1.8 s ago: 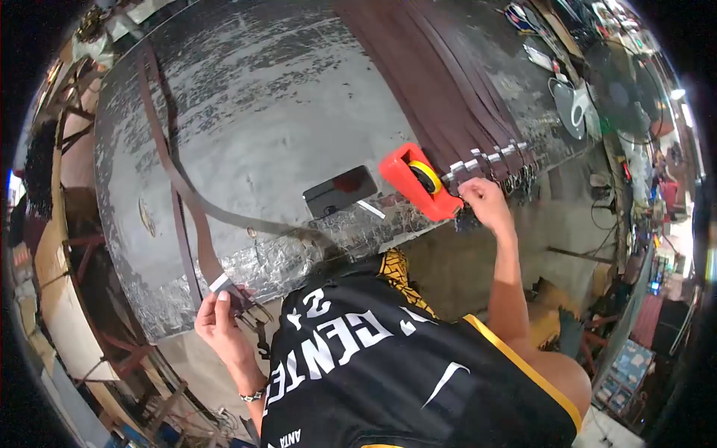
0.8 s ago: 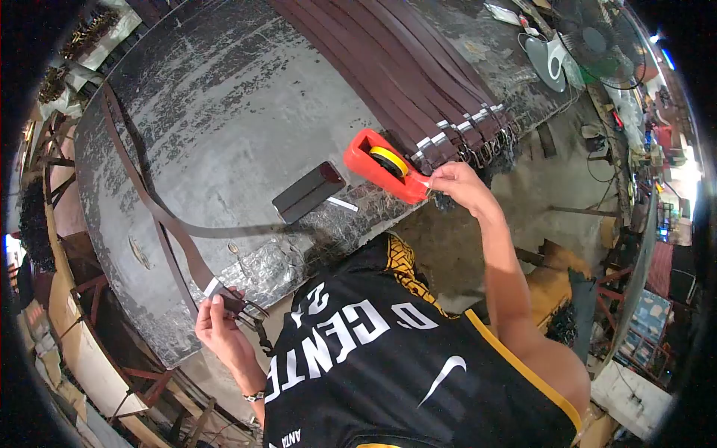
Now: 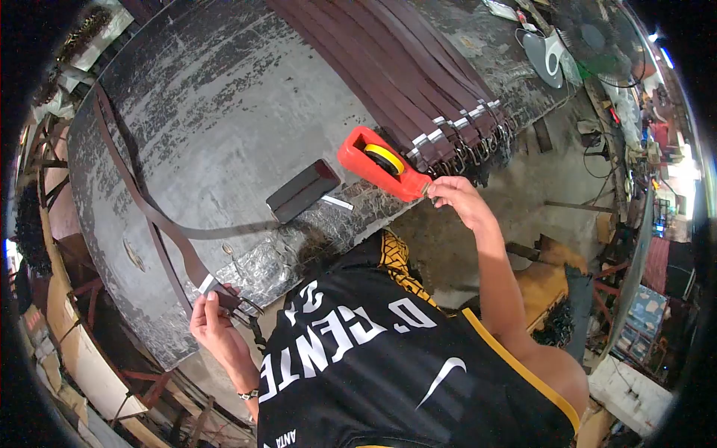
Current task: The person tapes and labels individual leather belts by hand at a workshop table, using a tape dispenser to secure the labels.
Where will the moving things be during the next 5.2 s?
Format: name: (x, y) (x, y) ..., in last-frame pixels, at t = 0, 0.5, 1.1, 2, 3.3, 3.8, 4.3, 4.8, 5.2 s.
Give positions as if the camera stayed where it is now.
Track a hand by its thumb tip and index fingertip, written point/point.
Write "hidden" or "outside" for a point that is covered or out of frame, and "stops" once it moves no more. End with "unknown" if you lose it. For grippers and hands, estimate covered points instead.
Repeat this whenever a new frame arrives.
brown leather belt: (148, 209) (147, 208) (144, 214) (137, 237) (136, 291) (133, 288) stops
white paper label: (207, 283) (204, 278) (205, 273) (201, 287) (213, 316) (213, 313) (213, 307) (209, 306) (205, 311)
left hand: (210, 294)/(217, 290) (209, 288)/(216, 285) (208, 283)/(214, 280) (208, 299)/(214, 294) (220, 320)/(227, 317) (221, 317)/(227, 314) (222, 313)/(226, 310) (217, 314)/(224, 309) (214, 320)/(218, 313)
right hand: (432, 190)/(430, 192) (432, 189)/(427, 192) (431, 189)/(428, 192) (407, 184)/(399, 178) (212, 316)/(198, 304) (212, 312)/(197, 297) (213, 308)/(197, 288) (210, 303)/(195, 277) (207, 311)/(180, 287)

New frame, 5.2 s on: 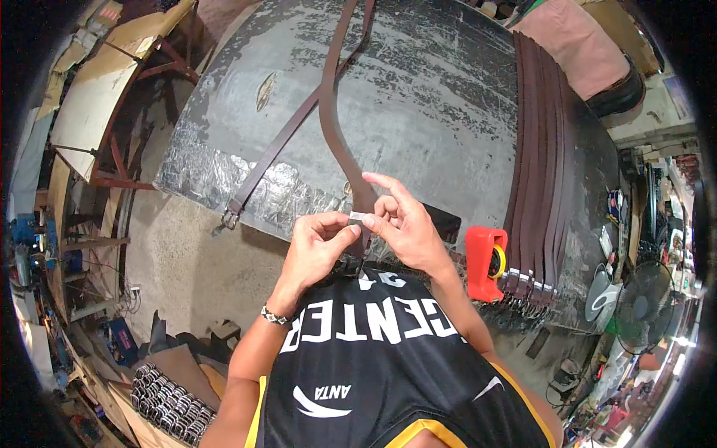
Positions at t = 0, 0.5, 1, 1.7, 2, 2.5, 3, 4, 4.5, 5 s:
white paper label: (358, 216) (349, 211) (344, 212) (346, 211) (348, 209) (351, 208) (359, 209) stops
left hand: (356, 229)/(359, 229) (344, 225)/(351, 221) (345, 215)/(345, 219) (330, 209)/(339, 219) (338, 213)/(343, 215) (348, 210)/(349, 215) (355, 213)/(354, 218) (349, 213)/(351, 220) (345, 211)/(350, 214) (355, 211)/(356, 220)
right hand: (368, 220)/(368, 179) (373, 209)/(367, 207) (356, 213)/(358, 214) (360, 213)/(360, 214) (359, 211)/(358, 213) (358, 211)/(364, 214) (365, 209)/(372, 215) (371, 216)/(373, 223) (379, 209)/(376, 215) (370, 213)/(369, 215)

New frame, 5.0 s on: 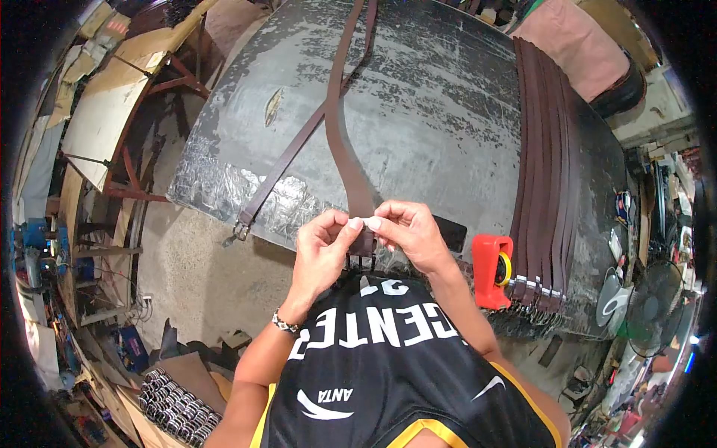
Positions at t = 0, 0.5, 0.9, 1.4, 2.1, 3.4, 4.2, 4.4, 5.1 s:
brown leather belt: (333, 123) (333, 124) (331, 124) (342, 110) (393, 111) (472, 113) (587, 141) (611, 151) (589, 230)
white paper label: (364, 222) (359, 219) (363, 219) (370, 217) hidden (525, 274) (590, 316) (602, 308) (548, 319)
left hand: (358, 222)/(359, 229) (344, 219)/(356, 229) (351, 220)/(355, 229) (353, 208)/(373, 206) (420, 207)/(433, 200) outside unknown
right hand: (372, 223)/(371, 225) (374, 220)/(372, 224) (376, 217)/(375, 224) (389, 216)/(384, 224) (424, 256)/(434, 230) (533, 327)/(527, 324) (572, 343)/(570, 333) (576, 328)/(576, 319) (541, 346)/(537, 343)

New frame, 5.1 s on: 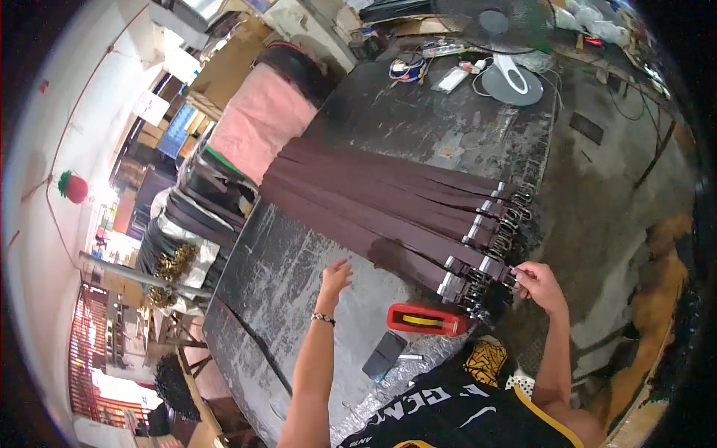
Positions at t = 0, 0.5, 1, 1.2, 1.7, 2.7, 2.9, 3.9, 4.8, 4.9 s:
brown leather belt: (375, 216) (362, 217) (359, 228) (357, 230) (353, 242) hidden hidden hidden hidden hidden
brown leather belt: (260, 345) (260, 345) (260, 345) (260, 345) (260, 345) (257, 392) (246, 409) (247, 441) (249, 429) (251, 428)
white paper label: (485, 264) (451, 255) (439, 264) (457, 269) hidden hidden hidden hidden hidden hidden
white paper label: (411, 357) (411, 357) (411, 357) (411, 357) (411, 357) (409, 353) (407, 352) (401, 360) (375, 369) (355, 381)
left hand: (349, 264)/(347, 261) (324, 326)/(328, 322) (323, 369)/(328, 366) (322, 381)/(326, 378) (326, 400)/(330, 397) outside outside outside (322, 437)/(325, 435) (319, 435)/(325, 433)
right hand: (518, 275)/(516, 276) (486, 261)/(488, 259) (472, 273)/(477, 269) (487, 278)/(489, 274) (475, 277)/(482, 270) (406, 360)/(408, 353) (403, 358)/(402, 352) (397, 365)/(398, 365) (369, 373)/(377, 377) (351, 387)/(358, 389)

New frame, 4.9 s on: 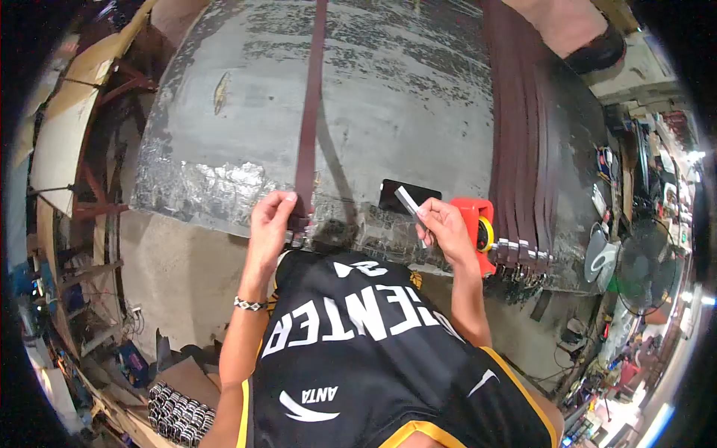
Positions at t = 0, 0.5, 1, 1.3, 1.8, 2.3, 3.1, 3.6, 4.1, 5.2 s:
brown leather belt: (311, 101) (272, 102) (277, 91) (274, 83) (278, 80) (278, 79) (264, 75) (263, 76) (260, 73) (265, 76)
white paper label: (408, 202) (299, 216) (299, 211) (299, 204) (302, 206) (305, 205) (294, 204) (296, 208) (294, 207) (302, 209)
left hand: (293, 197)/(302, 204) (294, 226)/(299, 221) (297, 216)/(302, 214) (291, 209)/(297, 208) (303, 213)/(305, 211) (306, 213)/(308, 211) (289, 223)/(289, 221) (291, 223)/(292, 222) (278, 224)/(270, 212) (284, 214)/(287, 204)
right hand: (420, 210)/(418, 219) (313, 216)/(315, 213) (314, 211)/(317, 209) (333, 204)/(336, 207) (318, 210)/(322, 216) (318, 207)/(319, 212) (308, 205)/(311, 209) (309, 210)/(314, 211) (309, 207)/(315, 212) (307, 211)/(308, 215)

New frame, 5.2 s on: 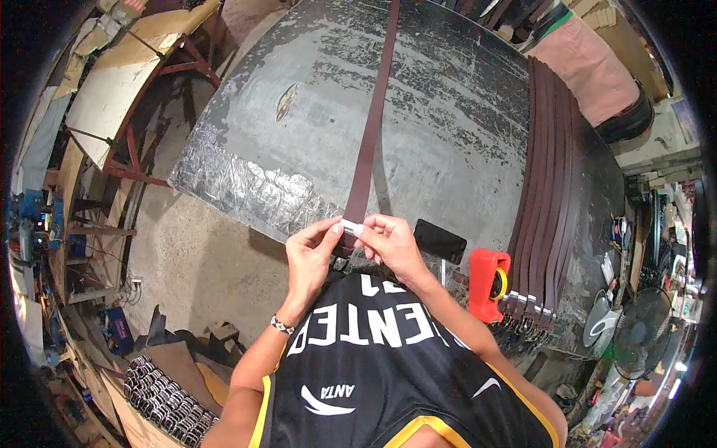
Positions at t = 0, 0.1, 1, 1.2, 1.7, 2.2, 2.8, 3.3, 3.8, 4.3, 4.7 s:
brown leather belt: (376, 109) (376, 108) (375, 109) (375, 111) (378, 112) (385, 112) (382, 104) (382, 111) (385, 110) (389, 111) (396, 106)
white paper label: (352, 227) (351, 227) (349, 228) (349, 229) (354, 227) (356, 223) (355, 215) (361, 226) (364, 229) (355, 219) (344, 206)
left hand: (339, 228)/(342, 220) (339, 228)/(341, 218) (341, 236)/(337, 230) (339, 235)/(338, 238) (343, 230)/(350, 232) (346, 225)/(354, 227) (341, 218)/(349, 223) (352, 230)/(360, 232) (353, 227)/(361, 233) (349, 221)/(357, 227) (335, 209)/(350, 210)
right hand: (359, 230)/(359, 234) (357, 231)/(358, 235) (359, 228)/(362, 236) (355, 231)/(358, 238) (361, 230)/(362, 236) (375, 214)/(364, 222) (365, 212)/(346, 207) (372, 226)/(373, 238) (374, 231)/(371, 239) (376, 224)/(366, 225) (355, 201)/(338, 196)

